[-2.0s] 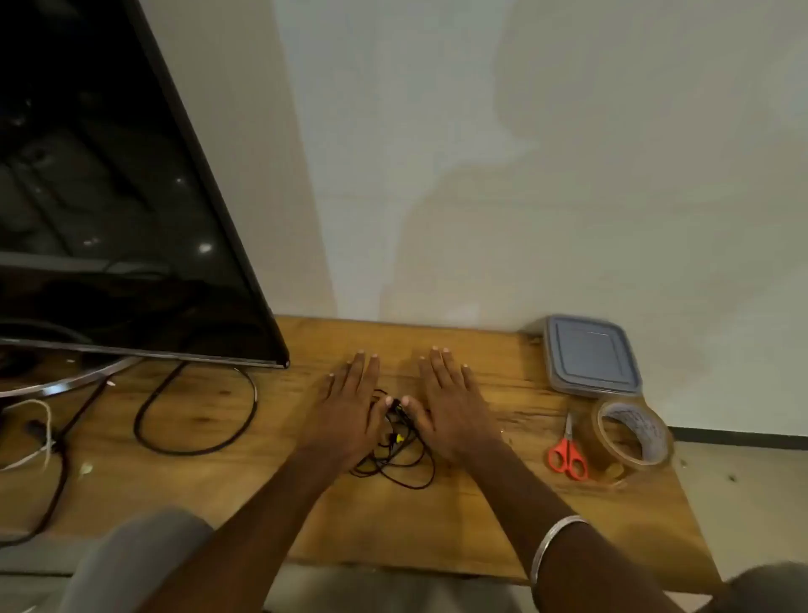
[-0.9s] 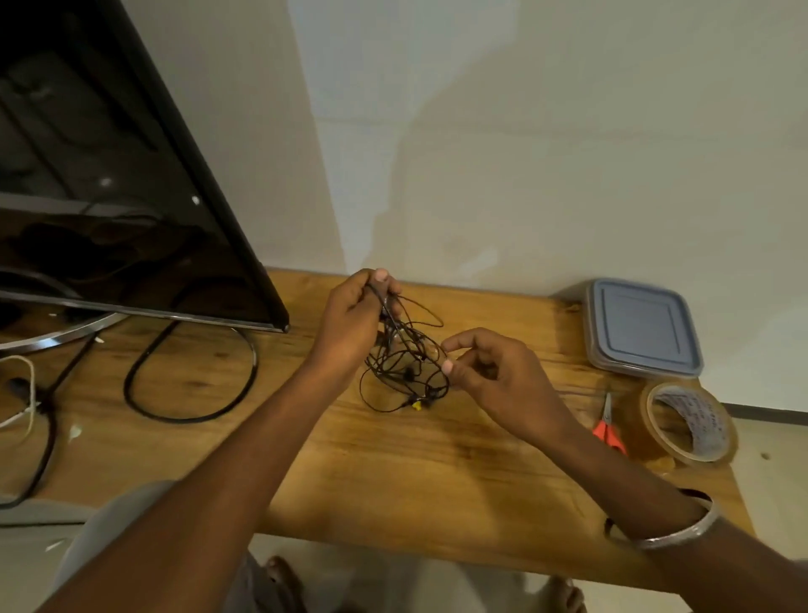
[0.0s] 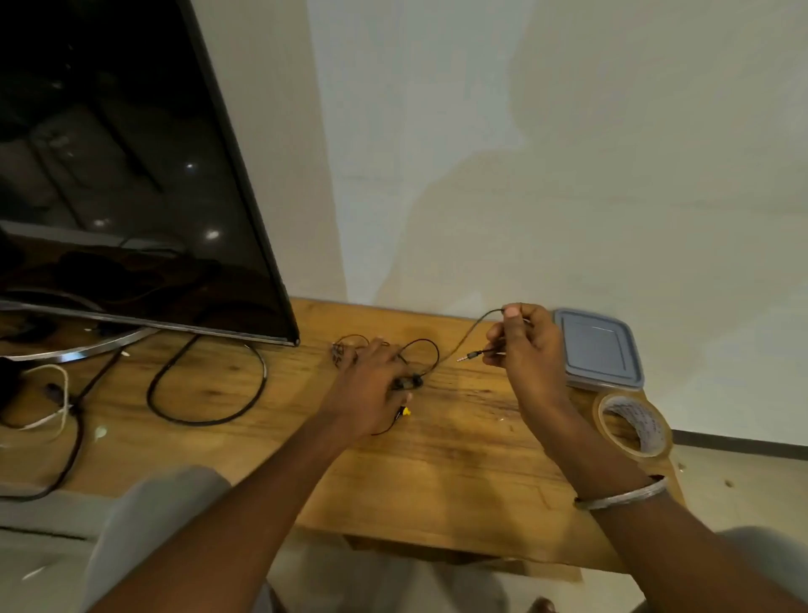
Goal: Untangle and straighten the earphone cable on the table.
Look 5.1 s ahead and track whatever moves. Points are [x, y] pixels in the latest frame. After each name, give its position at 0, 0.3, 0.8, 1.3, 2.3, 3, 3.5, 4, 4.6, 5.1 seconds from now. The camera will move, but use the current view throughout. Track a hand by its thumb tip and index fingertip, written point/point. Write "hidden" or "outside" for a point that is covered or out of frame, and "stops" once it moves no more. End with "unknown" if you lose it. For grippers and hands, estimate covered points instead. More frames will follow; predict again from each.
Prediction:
black earphones with yellow earbuds: [414, 373] [409, 369] [413, 370] [397, 377] [390, 392] [394, 397] [390, 378] [398, 372] [398, 371] [416, 359]
black earphone cable: [385, 386] [387, 388] [385, 407] [385, 407] [389, 414] [390, 413] [377, 404] [371, 399] [387, 439] [385, 424]
left hand: [410, 391]/[414, 366] [377, 365]/[382, 359] [399, 321]/[417, 327] [368, 309]/[390, 314] [367, 358]/[387, 357] [404, 398]/[400, 365] [349, 364]/[360, 366] [334, 377]/[339, 373] [404, 368]/[410, 380] [378, 378]/[378, 380]
right hand: [514, 308]/[500, 311] [550, 313]/[535, 318] [426, 387]/[443, 341] [425, 348]/[408, 353] [418, 361]/[409, 352] [416, 361]/[408, 363] [437, 344]/[423, 340] [457, 326]/[442, 323] [451, 311]/[443, 299] [516, 286]/[514, 278]

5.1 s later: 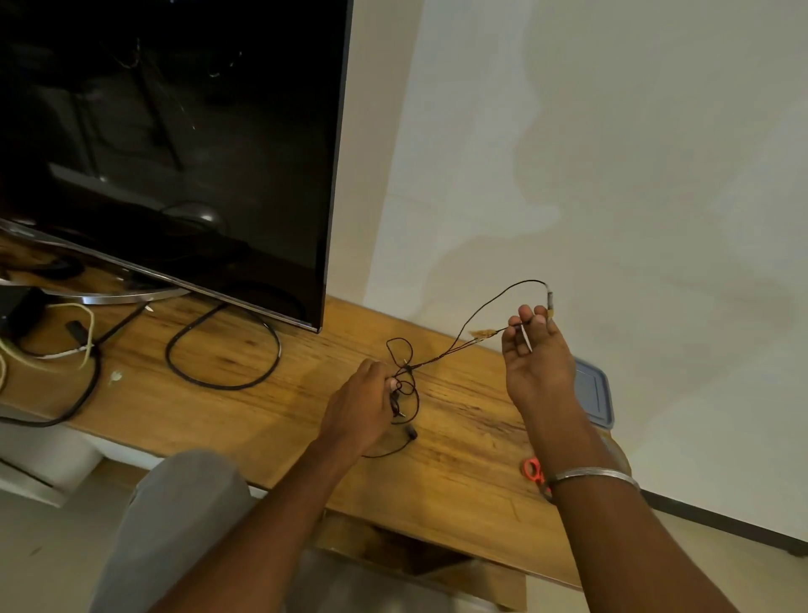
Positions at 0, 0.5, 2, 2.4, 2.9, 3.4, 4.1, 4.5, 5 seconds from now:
black earphones with yellow earbuds: [436, 360] [418, 386] [436, 375] [443, 373] [435, 410] [443, 412] [432, 410] [462, 419] [448, 430]
black earphone cable: [401, 411] [404, 428] stops
left hand: [392, 374]/[390, 376] [405, 360]/[421, 362] [438, 358]/[452, 367] [432, 377]/[439, 404] [399, 334]/[414, 329] [421, 323]/[439, 335] [374, 321]/[393, 329] [456, 367]/[455, 335] [439, 374]/[445, 386]
right hand: [528, 317]/[528, 310] [458, 344]/[475, 341] [443, 403]/[442, 352] [463, 334]/[451, 319] [468, 425]/[440, 425] [488, 430]/[462, 419] [464, 363]/[459, 388] [500, 306]/[484, 318] [514, 279]/[497, 277]

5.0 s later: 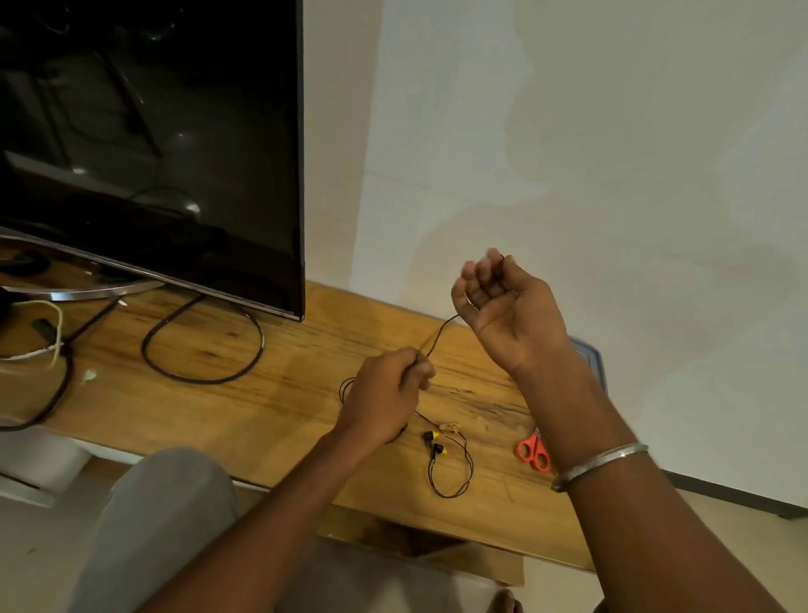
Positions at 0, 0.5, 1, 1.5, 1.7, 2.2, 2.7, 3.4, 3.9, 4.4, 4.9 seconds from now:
black earphones with yellow earbuds: [436, 417] [423, 410] [436, 432] [431, 413] [433, 418] [420, 422] [428, 417] [427, 421] [436, 421] [428, 425] [444, 418]
left hand: [426, 359]/[433, 372] [363, 315]/[372, 313] [430, 368]/[441, 332] [394, 340]/[403, 333] [396, 341]/[404, 335] [409, 350]/[417, 346] [402, 348]/[409, 345] [409, 348]/[416, 344] [399, 345]/[406, 342] [410, 351]/[416, 348] [396, 342]/[405, 340]
right hand: [500, 257]/[482, 255] [444, 353]/[429, 373] [432, 359]/[425, 354] [498, 366]/[495, 360] [491, 376]/[492, 362] [428, 360]/[427, 359] [485, 378]/[478, 379] [444, 357]/[442, 352] [497, 377]/[490, 371] [435, 364]/[429, 362] [504, 379]/[493, 375]

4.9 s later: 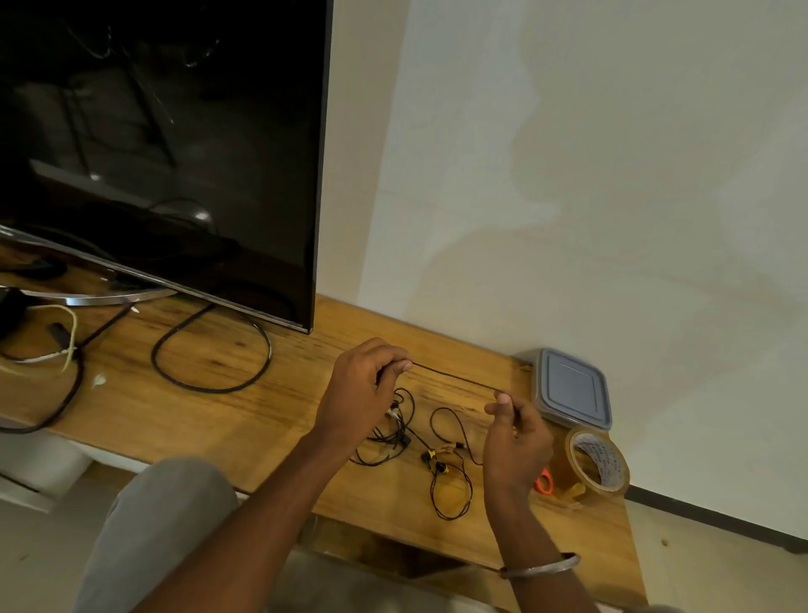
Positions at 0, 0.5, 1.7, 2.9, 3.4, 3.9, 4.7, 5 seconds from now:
black earphones with yellow earbuds: [448, 436] [431, 444] [426, 449] [402, 449] [450, 396] [468, 409] [439, 384] [456, 396]
left hand: [403, 359]/[412, 356] [419, 370]/[425, 368] [422, 374]/[426, 376] [428, 379]/[433, 380] [415, 371]/[428, 366] [404, 362]/[412, 364] [399, 353]/[411, 358] [396, 371]/[405, 363]
right hand: [509, 399]/[498, 394] [437, 384]/[436, 380] [458, 372]/[452, 365] [440, 385]/[432, 383] [509, 364]/[501, 358] [526, 404]/[531, 377] [444, 390]/[440, 384] [479, 381]/[469, 373]

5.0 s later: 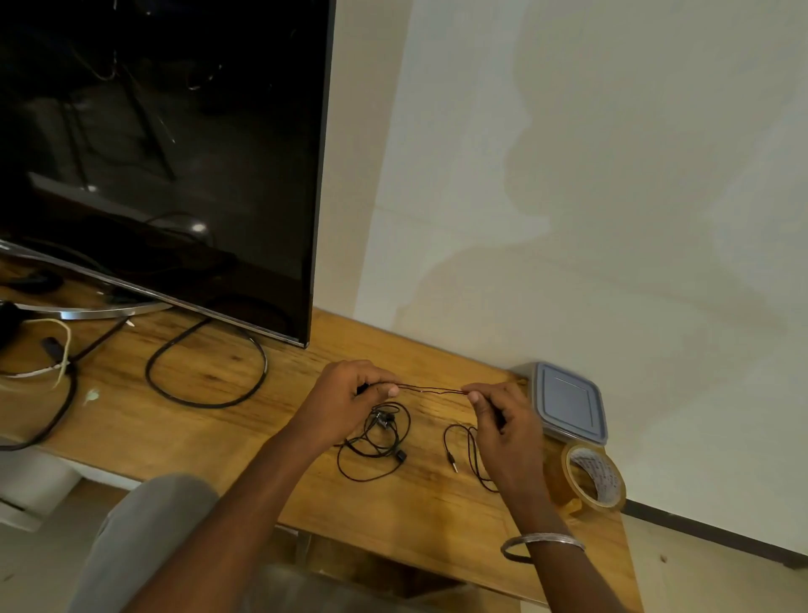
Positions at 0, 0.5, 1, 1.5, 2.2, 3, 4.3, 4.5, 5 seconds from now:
black earphones with yellow earbuds: [452, 411] [461, 421] [462, 418] [438, 422] [462, 415] [438, 418] [442, 421] [461, 403] [456, 415]
left hand: [393, 386]/[401, 378] [399, 391]/[406, 407] [424, 390]/[436, 389] [426, 373]/[451, 370] [438, 400]/[437, 430] [437, 410]/[429, 419] [423, 382]/[442, 400] [428, 398]/[444, 417] [436, 403]/[441, 424]
right hand: [475, 396]/[465, 388] [496, 404]/[496, 393] [419, 405]/[402, 397] [443, 399]/[430, 422] [502, 355]/[499, 370] [442, 412]/[435, 427] [470, 376]/[471, 387] [501, 354]/[504, 361] [472, 369]/[454, 379]

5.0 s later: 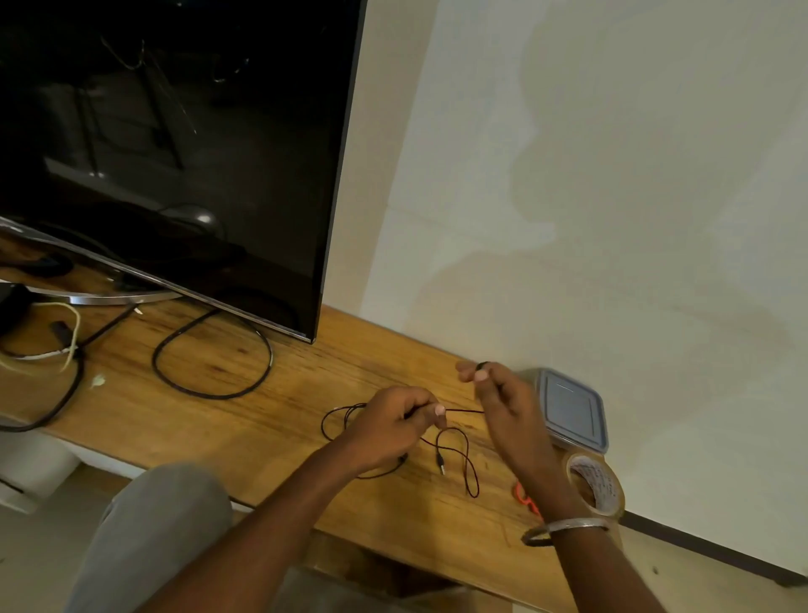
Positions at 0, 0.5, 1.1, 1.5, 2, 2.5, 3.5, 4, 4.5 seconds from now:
black earphones with yellow earbuds: [461, 417] [441, 425] [481, 377] [451, 402] [436, 404] [476, 389] [443, 411] [439, 427] [448, 427]
left hand: [442, 404]/[445, 425] [431, 388]/[431, 402] [433, 407]/[441, 421] [435, 395]/[439, 412] [430, 384]/[425, 395] [421, 394]/[431, 406] [435, 388]/[433, 398] [438, 398]/[447, 401] [436, 396]/[447, 401]
right hand: [479, 372]/[461, 381] [445, 413]/[439, 440] [533, 354]/[544, 359] [463, 368]/[448, 384] [437, 403]/[429, 430] [516, 365]/[523, 374] [444, 411]/[442, 435] [462, 413]/[473, 430] [470, 413]/[485, 430]

